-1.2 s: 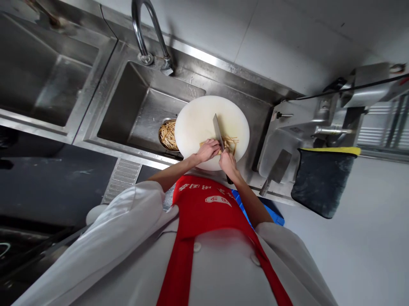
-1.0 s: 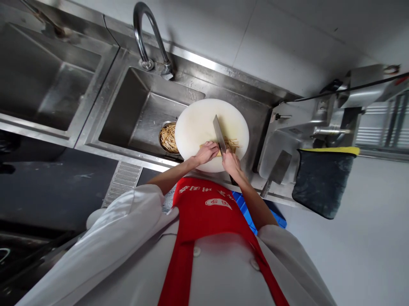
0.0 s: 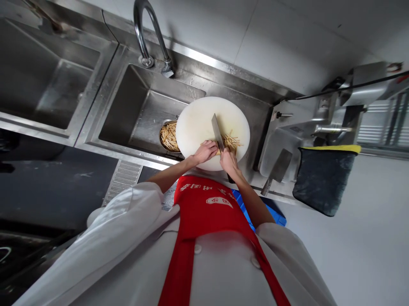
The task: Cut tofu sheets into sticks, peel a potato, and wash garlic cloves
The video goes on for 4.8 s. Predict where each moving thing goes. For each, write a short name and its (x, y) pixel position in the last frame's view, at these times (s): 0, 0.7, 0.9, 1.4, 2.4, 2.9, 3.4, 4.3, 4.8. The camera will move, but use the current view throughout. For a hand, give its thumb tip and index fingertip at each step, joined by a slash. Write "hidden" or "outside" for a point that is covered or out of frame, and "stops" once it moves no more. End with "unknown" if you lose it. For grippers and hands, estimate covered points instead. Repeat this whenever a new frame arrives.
steel cleaver with black handle: (217, 133) (217, 136) (215, 134) (215, 136) (213, 135) (211, 135) (210, 134) (207, 134) (208, 138)
left hand: (218, 151)/(217, 152) (217, 152)/(216, 153) (216, 152)/(216, 153) (216, 152)/(215, 153) (214, 152)/(213, 154) (212, 153)/(211, 153) (211, 152)/(210, 154) (208, 151)/(209, 152) (208, 152)/(209, 154)

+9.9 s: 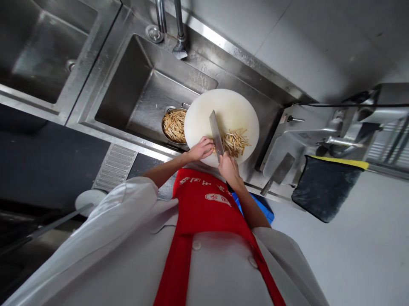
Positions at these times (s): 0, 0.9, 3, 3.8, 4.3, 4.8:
steel cleaver with black handle: (216, 133) (214, 130) (221, 136) (214, 145) (210, 144) (210, 142)
stack of tofu sheets: (213, 148) (213, 147) (200, 139) stops
left hand: (213, 151)/(216, 150) (212, 151)/(215, 151) (200, 136)/(198, 137) (200, 135)/(202, 125) (201, 137)/(202, 135) (202, 138)/(203, 134)
right hand: (222, 156)/(222, 157) (218, 152)/(219, 153) (226, 158)/(226, 159) (222, 166)/(223, 166) (216, 166)/(218, 167) (215, 161)/(217, 163)

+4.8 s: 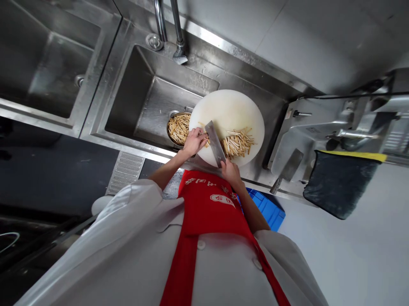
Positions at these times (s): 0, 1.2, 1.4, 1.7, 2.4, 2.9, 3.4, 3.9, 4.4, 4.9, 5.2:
steel cleaver with black handle: (215, 143) (213, 145) (213, 143) (213, 144) (236, 139) (240, 143) (255, 146) (270, 153) (269, 154) (268, 155) (264, 155)
left hand: (208, 139)/(209, 136) (206, 141)/(208, 140) (204, 143)/(206, 141) (203, 143)/(204, 142) (211, 147)/(213, 146) (210, 147)/(213, 147) (224, 136)/(222, 127) (246, 158)/(242, 138) (235, 150)/(240, 141) (233, 143)/(231, 134) (219, 133)/(214, 125)
right hand: (222, 162)/(224, 163) (220, 164)/(222, 165) (221, 162)/(223, 163) (224, 165)/(226, 166) (239, 161)/(238, 163) (241, 165)/(239, 168) (253, 164)/(251, 168) (264, 169)/(262, 174) unknown

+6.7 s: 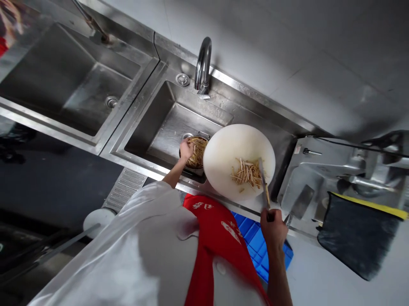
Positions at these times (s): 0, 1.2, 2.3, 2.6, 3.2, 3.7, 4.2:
steel cleaver with black handle: (264, 182) (241, 188) (287, 199) (282, 197) (275, 193) (259, 192) (247, 181)
bunch of tofu sticks: (248, 173) (248, 173) (254, 170) (257, 171) (259, 172) (259, 170) (246, 165)
left hand: (194, 142)/(193, 139) (247, 207)/(260, 191) (246, 191)/(251, 170) (259, 184)/(256, 162) (259, 181)/(253, 164) (267, 183)/(264, 169) (254, 178)/(253, 164)
right hand: (265, 208)/(268, 213) (252, 207)/(254, 201) (286, 222)/(284, 226) (278, 213)/(276, 217) (271, 208)/(269, 211) (252, 201)/(252, 203) (241, 200)/(242, 202)

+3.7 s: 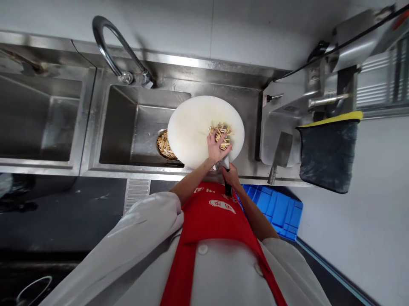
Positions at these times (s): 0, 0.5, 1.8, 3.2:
steel cleaver with black handle: (226, 156) (209, 149) (160, 150) (261, 162)
bunch of tofu sticks: (221, 137) (204, 136) (164, 142) (166, 144)
left hand: (230, 145)/(225, 133) (213, 144)/(208, 132) (166, 141)/(165, 139) (233, 143)/(234, 142)
right hand: (221, 167)/(223, 169) (208, 169)/(212, 171) (164, 159)/(164, 160) (258, 179)/(259, 186)

